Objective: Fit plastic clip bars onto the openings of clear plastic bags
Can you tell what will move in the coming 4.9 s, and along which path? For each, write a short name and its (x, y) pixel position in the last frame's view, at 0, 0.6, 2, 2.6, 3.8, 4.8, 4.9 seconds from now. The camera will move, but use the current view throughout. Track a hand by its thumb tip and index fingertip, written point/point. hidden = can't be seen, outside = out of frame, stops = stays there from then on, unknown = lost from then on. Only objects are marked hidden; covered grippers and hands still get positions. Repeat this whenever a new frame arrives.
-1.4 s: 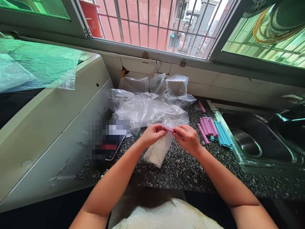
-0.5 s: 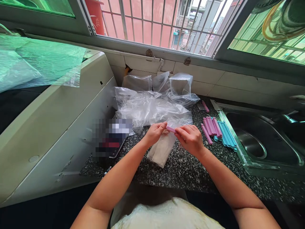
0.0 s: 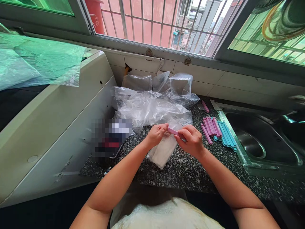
pink plastic clip bar: (173, 131) (173, 132) (179, 133) (181, 133) (189, 131) (189, 126) (190, 126)
clear plastic bag: (163, 149) (164, 150) (165, 149) (165, 148) (164, 144) (162, 141) (162, 141)
left hand: (170, 123)/(166, 134) (170, 124)/(166, 134) (171, 122)/(167, 133) (170, 121)/(165, 132) (164, 117)/(162, 127) (160, 114)/(161, 123) (159, 114)/(160, 123)
right hand: (176, 134)/(177, 135) (178, 135)/(178, 136) (183, 138)/(184, 136) (186, 137)/(187, 134) (197, 134)/(199, 131) (203, 130)/(204, 126) (204, 129)/(205, 126)

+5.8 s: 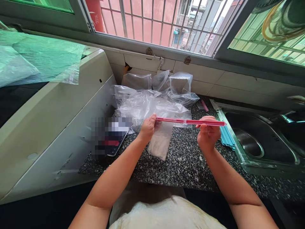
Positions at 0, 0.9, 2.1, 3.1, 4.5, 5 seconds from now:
left hand: (158, 111)/(158, 121) (160, 113)/(158, 123) (166, 122)/(159, 125) (169, 122)/(166, 128) (168, 120)/(168, 123) (168, 121)/(166, 124)
right hand: (203, 125)/(200, 124) (184, 128)/(185, 126) (189, 125)/(190, 123) (183, 127)/(184, 126) stops

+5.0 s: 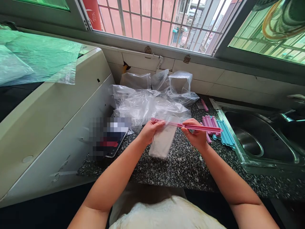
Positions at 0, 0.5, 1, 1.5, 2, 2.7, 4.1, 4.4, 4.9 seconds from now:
pink plastic clip bar: (183, 125) (181, 126) (176, 126) (169, 126) (168, 125) (169, 124) (169, 125) (170, 130) (171, 134)
clear plastic bag: (163, 138) (163, 138) (163, 140) (163, 143) (162, 144) (162, 143) (161, 143) (158, 145) (157, 146)
right hand: (182, 127)/(182, 126) (184, 128)/(184, 126) (183, 130)/(183, 126) (180, 132)/(177, 129) (179, 130)/(176, 128) (179, 129)/(176, 127) (177, 130)/(175, 128) (178, 131)/(177, 126) (173, 133)/(174, 137)

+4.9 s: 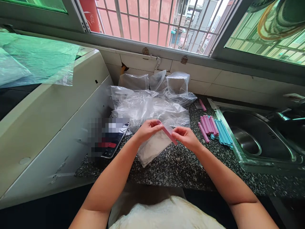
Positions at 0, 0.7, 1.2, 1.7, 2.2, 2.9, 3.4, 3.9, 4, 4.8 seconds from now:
pink plastic clip bar: (168, 134) (169, 136) (168, 134) (167, 134) (167, 132) (176, 121) (181, 117) (181, 117) (181, 117) (195, 112)
clear plastic bag: (155, 146) (155, 147) (154, 146) (154, 146) (155, 145) (166, 134) (170, 131) (171, 131) (171, 131) (180, 123)
right hand: (170, 133)/(172, 137) (169, 136)/(170, 138) (167, 137)/(172, 141) (166, 138)/(172, 141) (168, 136)/(174, 140) (178, 126)/(179, 129) (183, 123)/(183, 125) (184, 122)/(183, 124) (184, 122)/(184, 123) (195, 116)/(194, 116)

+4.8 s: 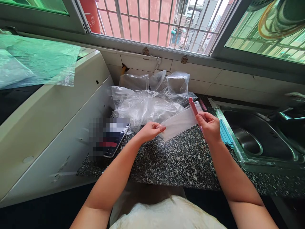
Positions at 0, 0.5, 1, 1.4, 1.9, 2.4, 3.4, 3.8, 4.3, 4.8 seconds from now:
pink plastic clip bar: (195, 111) (194, 111) (187, 121) (176, 124) (167, 127) (161, 118) (152, 110) (150, 109) (167, 123) (167, 126)
clear plastic bag: (180, 123) (179, 123) (174, 125) (165, 149) (163, 145) (163, 135) (158, 125) (157, 124) (166, 132) (165, 133)
left hand: (167, 128)/(162, 135) (167, 131)/(160, 135) (159, 119)/(163, 118) (170, 138)/(165, 142) (165, 123)/(161, 127) (158, 115)/(154, 119) (147, 107)/(145, 114) (144, 105)/(143, 113) (163, 120)/(159, 124) (166, 123)/(163, 126)
right hand: (195, 115)/(194, 116) (195, 116)/(193, 117) (191, 126)/(189, 130) (181, 129)/(180, 131) (173, 131)/(171, 129) (169, 132)/(172, 137) (167, 135)/(170, 140) (168, 135)/(171, 140) (177, 127)/(177, 123) (178, 128)/(178, 127)

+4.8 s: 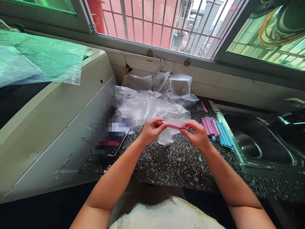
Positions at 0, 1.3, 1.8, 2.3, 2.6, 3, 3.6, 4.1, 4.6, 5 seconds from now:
pink plastic clip bar: (173, 126) (223, 97) (211, 106) stops
clear plastic bag: (169, 133) (208, 98) (203, 105) (206, 106) (201, 107) stops
clear plastic bag: hidden hidden hidden hidden hidden (171, 111) (171, 110) (177, 122) (170, 136) (170, 137)
left hand: (169, 124)/(166, 127) (198, 99)/(199, 98) (196, 105)/(197, 102) (206, 109)/(206, 102) (189, 108)/(187, 110) (164, 107)/(163, 106) (167, 102)/(166, 106) (171, 125)/(170, 128) (166, 132)/(166, 136) (166, 133)/(165, 136)
right hand: (180, 129)/(180, 128) (220, 101)/(220, 103) (209, 108)/(210, 111) (210, 108)/(211, 110) (206, 103)/(205, 103) (177, 105)/(175, 104) (174, 103)/(173, 104) (183, 119)/(182, 118) (175, 129)/(175, 131) (175, 129)/(176, 133)

